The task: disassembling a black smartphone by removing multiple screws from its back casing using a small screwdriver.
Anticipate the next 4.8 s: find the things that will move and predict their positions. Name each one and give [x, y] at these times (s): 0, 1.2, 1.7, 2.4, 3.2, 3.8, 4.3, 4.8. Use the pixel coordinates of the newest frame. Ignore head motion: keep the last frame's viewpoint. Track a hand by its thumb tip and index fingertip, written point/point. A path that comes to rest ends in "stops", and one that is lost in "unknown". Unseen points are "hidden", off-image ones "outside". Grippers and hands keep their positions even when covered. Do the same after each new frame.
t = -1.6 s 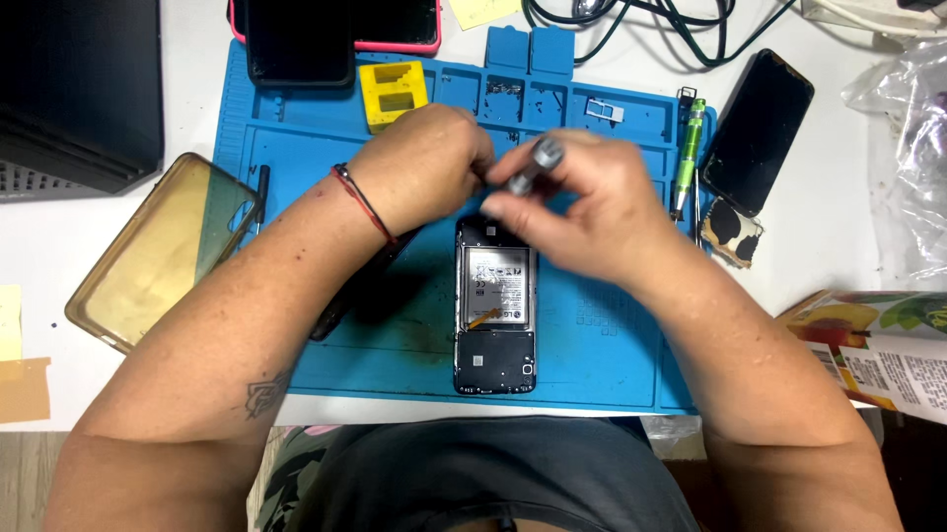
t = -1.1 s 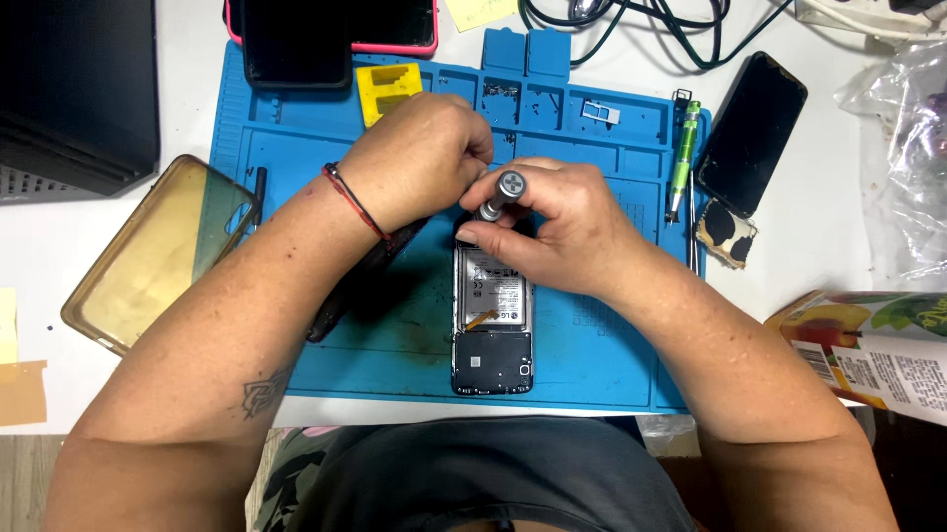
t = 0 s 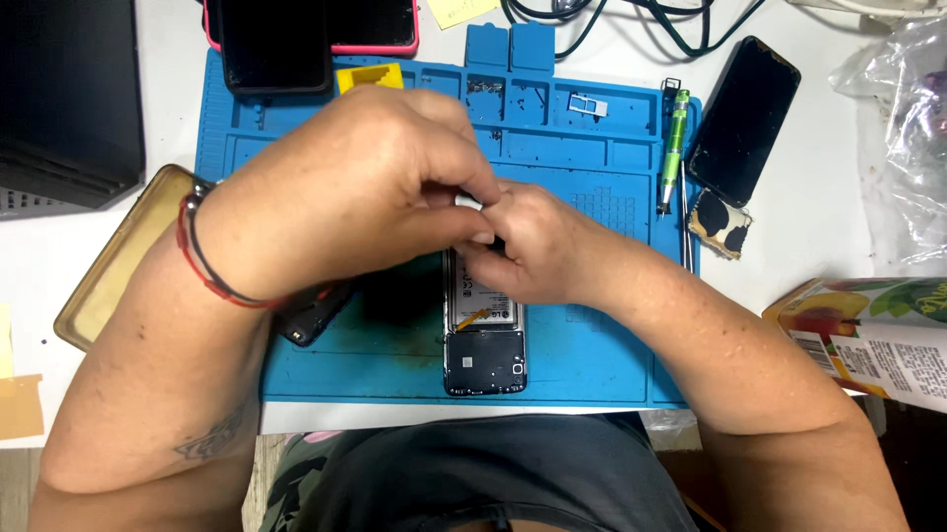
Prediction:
gray metal precision screwdriver: [468, 204] [502, 172] [531, 144] [501, 200] [493, 207] [477, 218] [467, 205] [465, 196]
left hand: [484, 220]/[499, 210] [474, 192]/[496, 146] [441, 250]/[443, 257] [442, 247]/[438, 249] [432, 185]/[424, 176] [452, 156]/[446, 156] [475, 216]/[488, 185] [470, 196]/[472, 162]
right hand: [470, 250]/[487, 250] [471, 213]/[495, 198] [487, 188]/[496, 167] [467, 246]/[468, 220] [458, 249]/[463, 218] [451, 251]/[446, 231] [479, 234]/[452, 129] [450, 281]/[461, 93]

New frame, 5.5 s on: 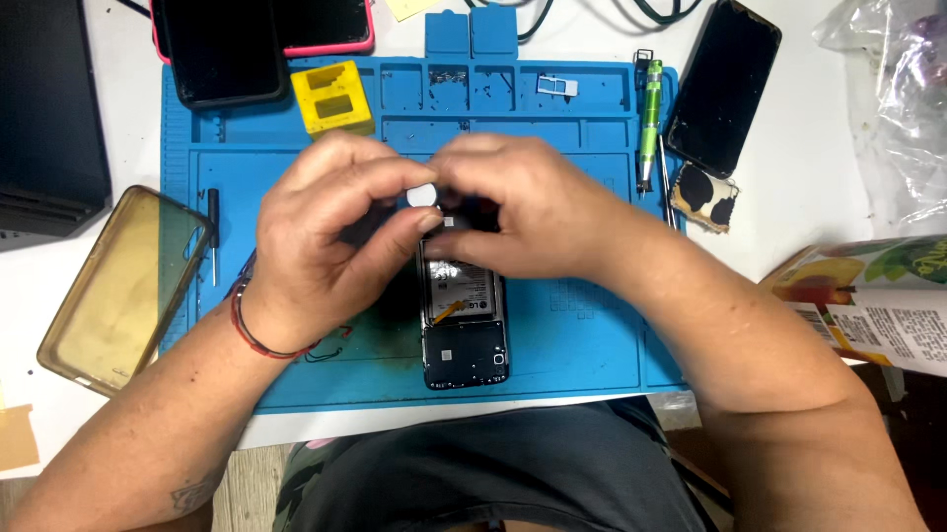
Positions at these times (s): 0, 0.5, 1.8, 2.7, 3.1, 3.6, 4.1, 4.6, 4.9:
gray metal precision screwdriver: [423, 199] [469, 147] [470, 201] [498, 209] [497, 207] [495, 204] [493, 201] [532, 150] [532, 152]
left hand: [430, 212]/[426, 172] [435, 219]/[435, 211] [436, 232]/[427, 230] [509, 228]/[523, 186] [486, 190]/[483, 173] [492, 189]/[484, 164] [501, 195]/[501, 172] [477, 196]/[477, 128] [476, 181]/[473, 176]
right hand: [423, 251]/[425, 210] [449, 192]/[449, 160] [448, 239]/[445, 211] [482, 242]/[486, 228] [443, 249]/[452, 148] [522, 167]/[525, 96] [468, 249]/[462, 200] [496, 177]/[499, 141] [490, 175]/[497, 141]

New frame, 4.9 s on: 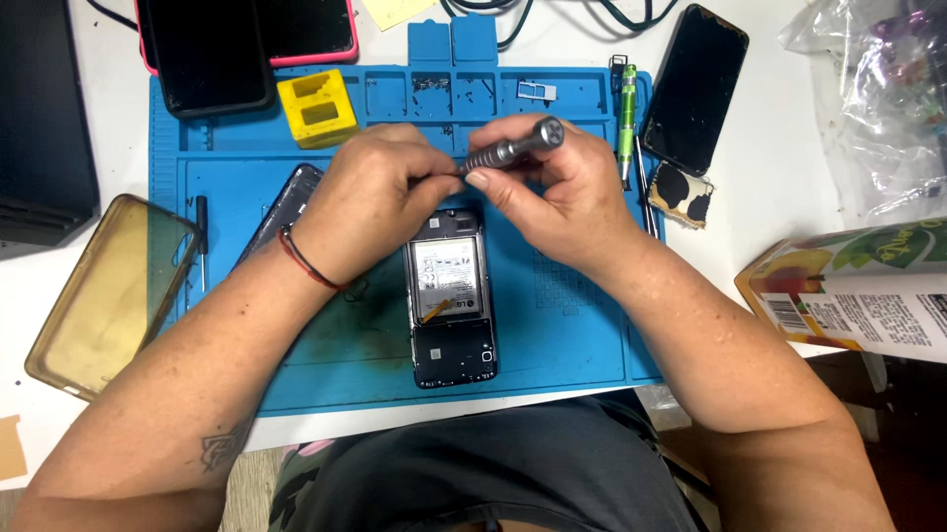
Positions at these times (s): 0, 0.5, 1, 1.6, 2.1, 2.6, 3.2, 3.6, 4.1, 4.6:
gray metal precision screwdriver: [511, 151] [516, 187] [511, 192] [499, 197] [491, 202] [483, 190] [484, 185] [525, 163] stops
left hand: [459, 181]/[456, 177] [432, 178]/[436, 175] [434, 195]/[436, 199] [452, 167]/[469, 164] [506, 217]/[506, 185] [502, 206]/[494, 170] [500, 196]/[498, 169] [472, 189]/[472, 178] [469, 220]/[467, 231] [468, 219]/[471, 224]
right hand: [471, 174]/[476, 141] [490, 215]/[480, 196] [487, 219]/[478, 207] [475, 220]/[465, 207] [459, 251]/[457, 126] [511, 184]/[506, 64] [469, 246]/[484, 212] [492, 205]/[497, 175] [499, 189]/[508, 160] [496, 194]/[504, 164]

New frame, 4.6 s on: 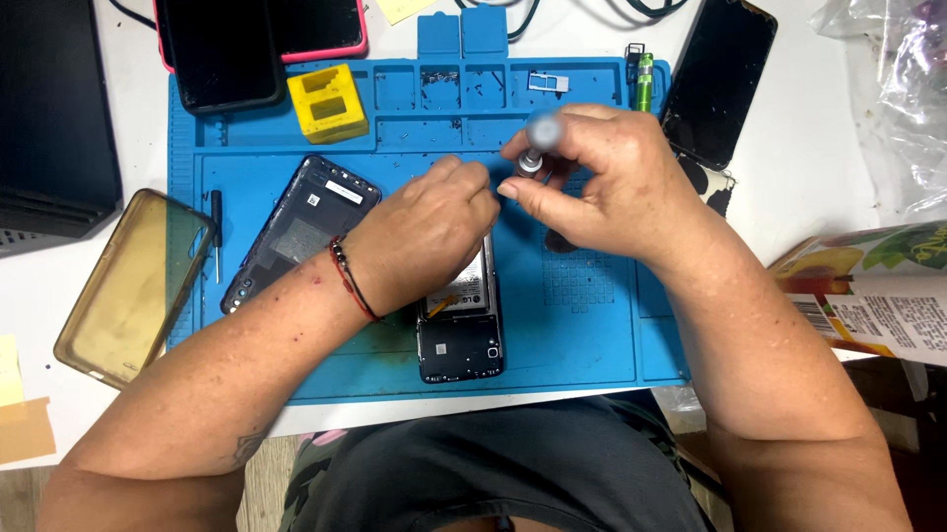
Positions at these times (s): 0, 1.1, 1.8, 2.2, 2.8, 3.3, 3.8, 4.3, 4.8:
gray metal precision screwdriver: [534, 152] [553, 132] [550, 139] [545, 142] [538, 139] [556, 120] [574, 208] [548, 305] [515, 328]
metal pry pick: [559, 241] [559, 241] [559, 241] [559, 241] [559, 241] [559, 241] [559, 241] [530, 275] [498, 310]
left hand: [476, 214]/[479, 219] [432, 302]/[493, 238] [449, 348]/[466, 254] [477, 326]/[438, 257] [479, 318]/[468, 274] [469, 350]/[476, 353] [456, 379]/[444, 360] [456, 380]/[455, 359] [458, 382]/[455, 360]
right hand: [501, 189]/[509, 157] [514, 169]/[523, 143] [510, 172]/[520, 145] [508, 180]/[516, 153] [504, 175]/[509, 147] [557, 144]/[535, 138] [551, 258]/[566, 204] [514, 336]/[516, 319] [492, 343]/[500, 329]

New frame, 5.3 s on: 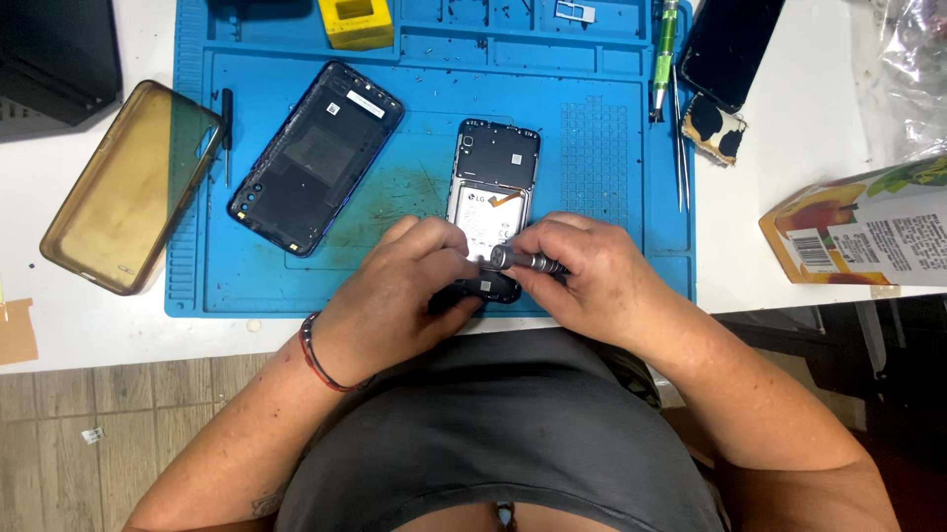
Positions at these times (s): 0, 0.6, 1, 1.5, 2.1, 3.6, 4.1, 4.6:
gray metal precision screwdriver: [528, 260] [525, 275] [536, 265] [536, 268] [537, 237] [643, 102] [605, 40] [608, 57]
small black speaker cover: [485, 287] [486, 289] [487, 289] [487, 289] [486, 287] [414, 225] stops
right hand: [510, 270]/[515, 256] [516, 279]/[512, 269] [513, 273]/[524, 259] [518, 273]/[526, 261] [513, 256]/[529, 252] [594, 115]/[611, 86] [585, 58]/[565, 33] [570, 82]/[571, 60]

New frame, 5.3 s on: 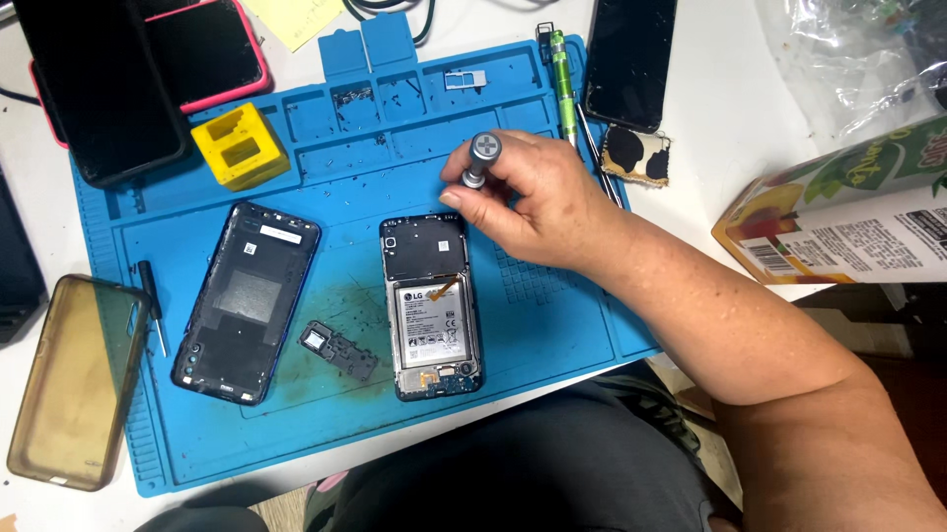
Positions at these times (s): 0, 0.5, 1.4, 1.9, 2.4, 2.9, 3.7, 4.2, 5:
gray metal precision screwdriver: [478, 166] [476, 172] [465, 191] [458, 202] [461, 168] [478, 149] [466, 166] [462, 170] [429, 189]
left hand: [109, 364]/[126, 335] [35, 433]/[71, 346] [481, 182]/[473, 158] [474, 174]/[458, 151] [476, 170]/[474, 140] [453, 229]/[455, 188] [398, 182]/[405, 181] [400, 199]/[402, 206] [404, 200]/[441, 165]
right hand: [447, 184]/[443, 171] [447, 191]/[440, 179] [444, 227]/[422, 161] [424, 267]/[434, 67] [438, 208]/[481, 197] [451, 192]/[448, 154] [436, 196]/[433, 173] [433, 200]/[430, 175] [433, 215]/[423, 199]

